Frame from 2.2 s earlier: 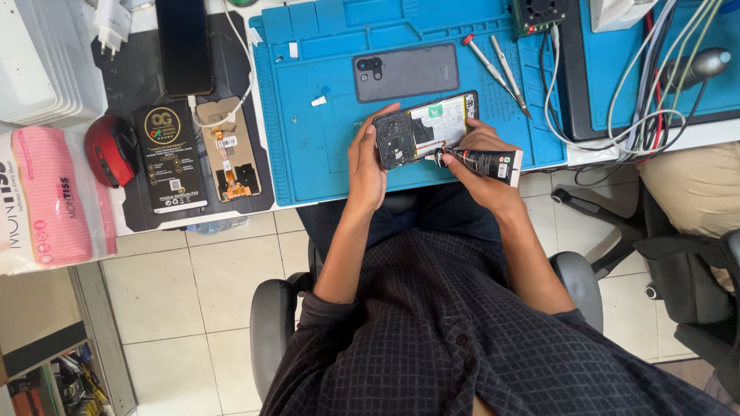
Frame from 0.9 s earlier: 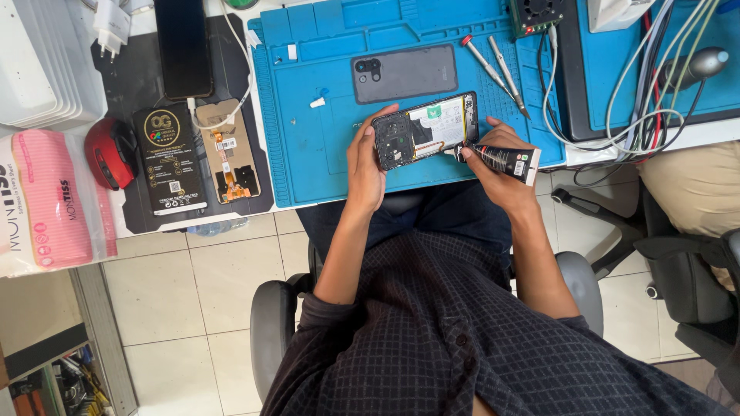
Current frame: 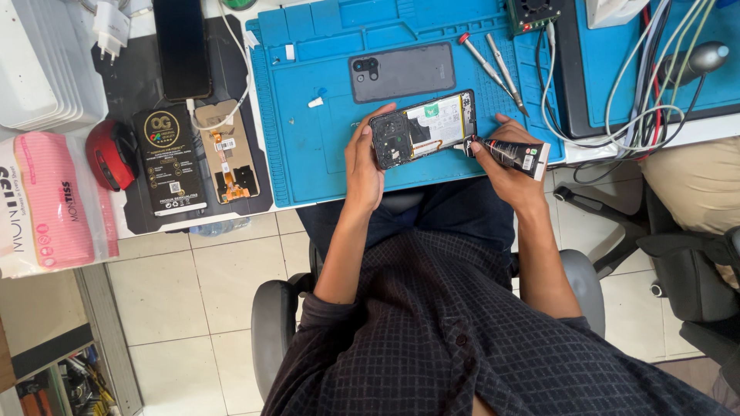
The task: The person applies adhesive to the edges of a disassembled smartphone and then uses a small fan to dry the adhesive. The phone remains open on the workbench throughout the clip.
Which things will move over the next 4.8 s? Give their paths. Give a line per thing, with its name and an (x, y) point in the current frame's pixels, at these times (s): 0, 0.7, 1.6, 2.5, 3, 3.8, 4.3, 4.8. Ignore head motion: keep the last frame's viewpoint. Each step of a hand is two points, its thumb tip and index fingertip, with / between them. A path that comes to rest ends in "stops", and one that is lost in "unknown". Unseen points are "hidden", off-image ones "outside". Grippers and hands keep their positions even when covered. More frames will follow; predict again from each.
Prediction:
opened smartphone with exposed battery: (423, 129) (423, 130) (425, 130) (425, 130) (423, 129) (424, 130) (425, 130) (403, 120)
black adhesive tube: (512, 156) (517, 153) (526, 151) (532, 150) (533, 149) (524, 152) (569, 137) (533, 98)
left hand: (366, 124)/(393, 108) (366, 124)/(393, 107) (368, 124)/(394, 108) (367, 124)/(393, 107) (366, 125)/(393, 107) (367, 124)/(394, 108) (367, 124)/(394, 108) (336, 121)/(370, 101)
right hand: (471, 144)/(482, 151) (476, 142)/(485, 149) (488, 137)/(496, 146) (493, 137)/(503, 147) (494, 135)/(505, 145) (482, 141)/(493, 147) (537, 124)/(544, 117) (502, 113)/(524, 75)

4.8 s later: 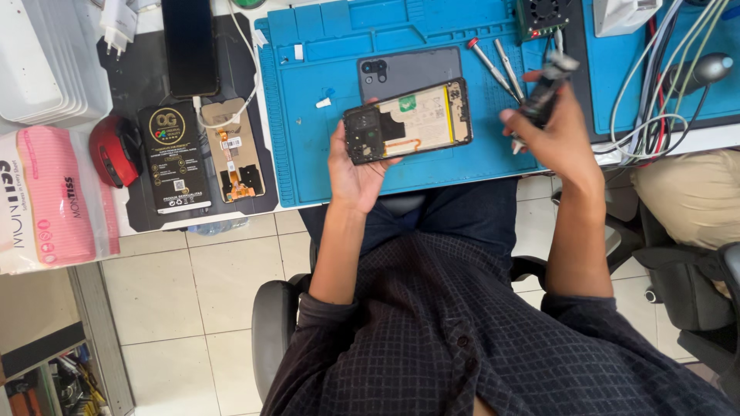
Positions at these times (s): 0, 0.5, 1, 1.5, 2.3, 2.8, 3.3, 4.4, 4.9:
opened smartphone with exposed battery: (408, 121) (415, 98) (436, 98) (424, 91) (412, 75) (411, 77) (419, 80) (411, 83) (415, 89)
black adhesive tube: (540, 101) (503, 98) (499, 90) (493, 77) stops
left hand: (341, 120)/(376, 102) (337, 98)/(386, 72) (355, 93)/(413, 72) (350, 89)/(412, 55) (323, 100)/(387, 48) (319, 100)/(383, 51) (329, 99)/(395, 53) (321, 96)/(388, 56) (328, 95)/(396, 59)
right hand: (507, 116)/(529, 79) (492, 112)/(502, 86) (543, 72)/(512, 32) (461, 165)/(486, 103) (393, 201)/(384, 147) (415, 182)/(408, 130) (408, 206)/(394, 150) (457, 166)/(452, 110) (433, 176)/(418, 127)

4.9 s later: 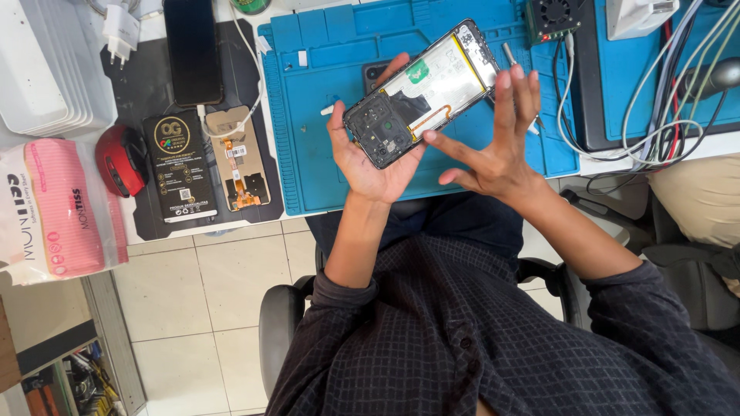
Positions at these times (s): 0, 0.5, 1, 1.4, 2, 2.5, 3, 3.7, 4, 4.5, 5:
opened smartphone with exposed battery: (422, 94) (417, 96) (420, 97) (424, 104) (418, 104) (414, 113) (408, 121) (381, 93) stops
left hand: (332, 100)/(403, 63) (327, 102)/(399, 60) (331, 99)/(400, 65) (337, 98)/(412, 66) (332, 98)/(406, 66) (322, 86)/(412, 76) (280, 80)/(418, 70) (306, 120)/(375, 40) (300, 122)/(373, 35) (316, 104)/(394, 40) (314, 94)/(391, 36)
right hand: (440, 182)/(425, 131) (477, 157)/(473, 105) (461, 186)/(451, 126) (462, 179)/(450, 128) (495, 162)/(490, 114) (481, 164)/(554, 56) (443, 166)/(540, 43) (403, 202)/(432, 153) (400, 204)/(402, 168) (410, 205)/(405, 177) (427, 196)/(420, 164)

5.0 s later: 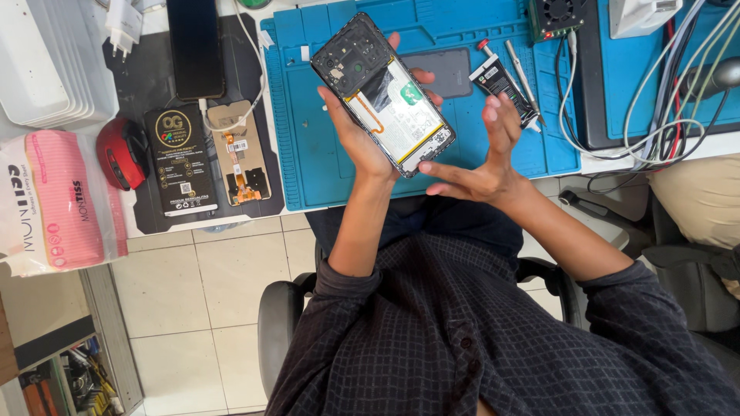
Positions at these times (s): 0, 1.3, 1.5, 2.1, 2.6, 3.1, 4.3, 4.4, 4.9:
opened smartphone with exposed battery: (383, 95) (381, 94) (380, 95) (382, 96) (392, 101) (396, 101) (426, 112) (422, 110) (411, 100)
left hand: (315, 92)/(393, 36) (316, 93)/(390, 35) (315, 93)/(390, 38) (316, 92)/(392, 39) (328, 86)/(409, 46) (340, 68)/(428, 55) (396, 56)/(462, 68) (389, 54)/(456, 64) (363, 52)/(451, 64)
right hand: (426, 195)/(419, 163) (447, 203)/(437, 156) (422, 224)/(408, 178) (450, 197)/(442, 151) (432, 214)/(421, 174) (450, 213)/(439, 171) (455, 220)/(439, 157) (452, 231)/(437, 168) (469, 228)/(446, 162)

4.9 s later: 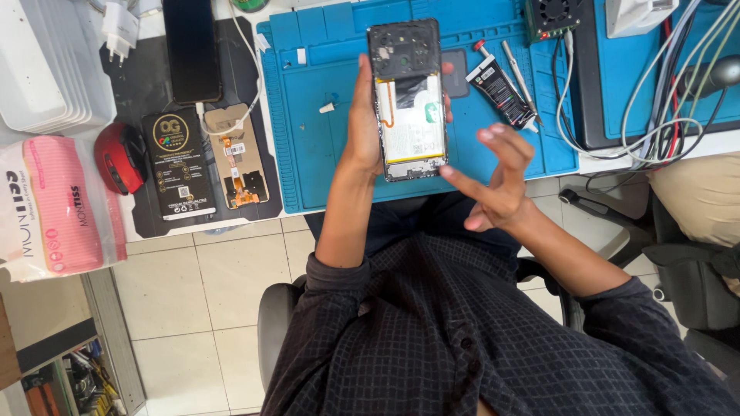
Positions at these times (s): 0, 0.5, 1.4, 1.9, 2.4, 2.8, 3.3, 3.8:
opened smartphone with exposed battery: (408, 101) (375, 100) (365, 126) (358, 127) (352, 153) (350, 150) (346, 140) (344, 119)
left hand: (358, 53)/(447, 63) (309, 105)/(384, 59) (306, 172)/(351, 86) (302, 175)/(340, 89) (336, 225)/(329, 119) (335, 222)/(317, 114) (308, 199)/(315, 101) (283, 155)/(323, 79)
right hand: (467, 228)/(443, 162) (440, 195)/(446, 129) (464, 197)/(452, 136) (449, 202)/(435, 139) (437, 207)/(423, 148) (431, 211)/(409, 156) (443, 198)/(422, 149) (454, 194)/(434, 146)

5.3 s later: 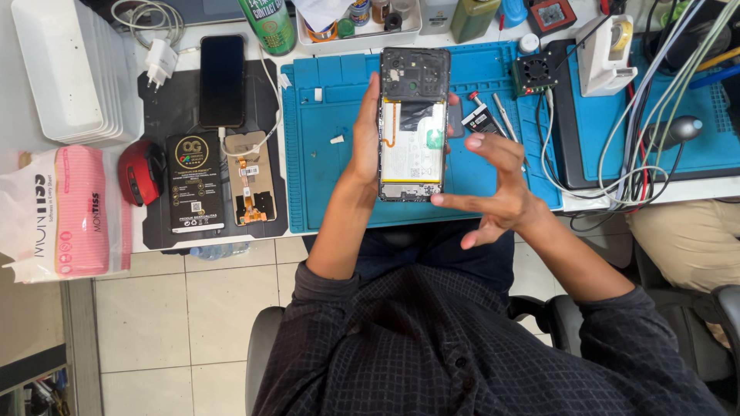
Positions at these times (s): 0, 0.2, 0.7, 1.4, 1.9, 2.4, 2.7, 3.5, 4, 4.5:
opened smartphone with exposed battery: (413, 125) (422, 131) (432, 143) (426, 146) (426, 154) (426, 157) (422, 160) (421, 164) (420, 163) (416, 169)
left hand: (369, 75)/(442, 79) (387, 76)/(455, 92) (409, 80)/(469, 102) (405, 91)/(457, 115) (410, 92)/(457, 115) (411, 95)/(443, 119) (410, 99)/(454, 132) (412, 106)/(455, 129) (409, 107)/(451, 143) (410, 112)/(446, 141)
right hand: (464, 249)/(439, 198) (469, 233)/(447, 178) (475, 246)/(448, 186) (485, 225)/(461, 163) (473, 245)/(442, 183) (473, 259)/(440, 198) (487, 228)/(462, 165) (508, 213)/(489, 141) (475, 241)/(459, 170) (509, 197)/(491, 133)

